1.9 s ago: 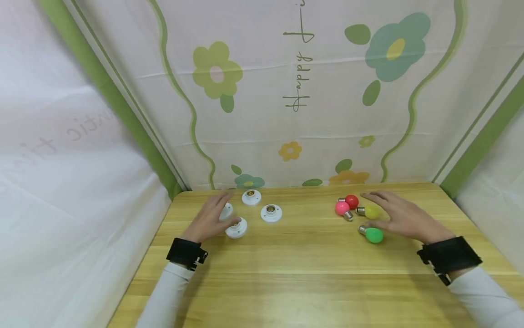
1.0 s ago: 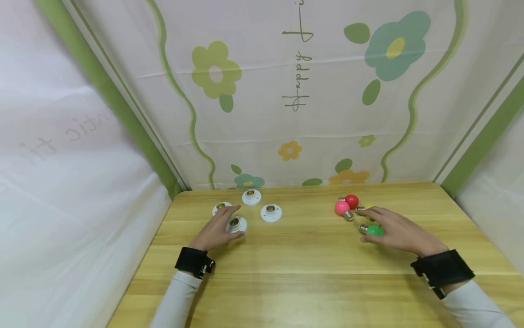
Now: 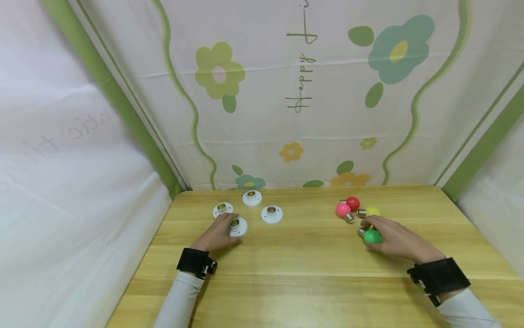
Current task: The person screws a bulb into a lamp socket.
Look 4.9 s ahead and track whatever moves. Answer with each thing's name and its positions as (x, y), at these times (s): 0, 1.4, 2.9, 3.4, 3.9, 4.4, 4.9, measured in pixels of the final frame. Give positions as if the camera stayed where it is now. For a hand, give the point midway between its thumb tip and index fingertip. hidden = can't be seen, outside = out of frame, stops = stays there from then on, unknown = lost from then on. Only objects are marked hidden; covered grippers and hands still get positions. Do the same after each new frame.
green light bulb: (371, 236) (365, 230) (349, 220) (343, 218) (340, 214) (336, 211) (333, 211)
white lamp socket: (237, 227) (239, 225) (247, 222) (251, 221) (254, 219) (258, 219) (261, 217)
left hand: (239, 230) (241, 228) (249, 226) (253, 224) (257, 222) (260, 223) (264, 222)
right hand: (365, 239) (362, 233) (347, 225) (341, 221) (337, 217) (334, 215) (331, 214)

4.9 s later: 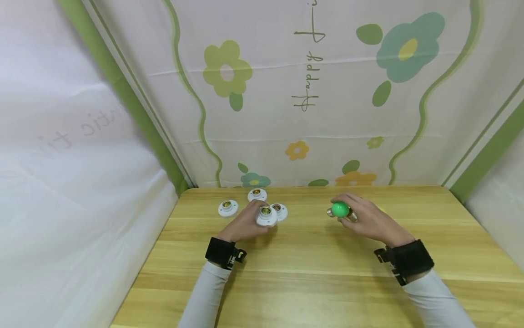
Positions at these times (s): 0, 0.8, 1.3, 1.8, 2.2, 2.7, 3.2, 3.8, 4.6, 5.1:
green light bulb: (339, 210) (332, 207) (327, 208) (325, 209) (324, 209) (322, 209) (319, 209) (317, 208) (311, 206) (310, 207)
white lamp socket: (266, 215) (271, 214) (276, 214) (278, 215) (281, 215) (286, 215) (292, 217) (297, 219) (302, 221) (304, 221)
left hand: (269, 220) (274, 219) (278, 218) (281, 219) (284, 219) (290, 221) (296, 222) (301, 224) (307, 224) (310, 223)
right hand: (336, 213) (330, 209) (325, 211) (324, 211) (322, 212) (320, 212) (318, 213) (315, 211) (310, 210) (309, 209)

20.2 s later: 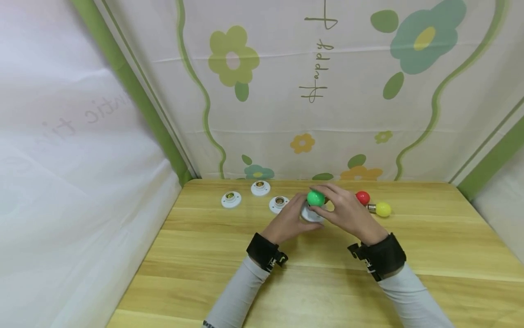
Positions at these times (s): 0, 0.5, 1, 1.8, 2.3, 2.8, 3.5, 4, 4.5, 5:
green light bulb: (316, 200) (317, 201) (322, 202) (338, 210) (344, 213) stops
white lamp socket: (312, 212) (314, 214) (319, 215) (335, 222) (341, 225) stops
left hand: (322, 211) (318, 215) (311, 216) (298, 218) (296, 219) (296, 222) (294, 221) (292, 220) (287, 208) (284, 203)
right hand: (312, 201) (313, 203) (318, 204) (334, 213) (341, 216) (343, 217) (344, 218) (345, 214) (354, 202) (364, 200)

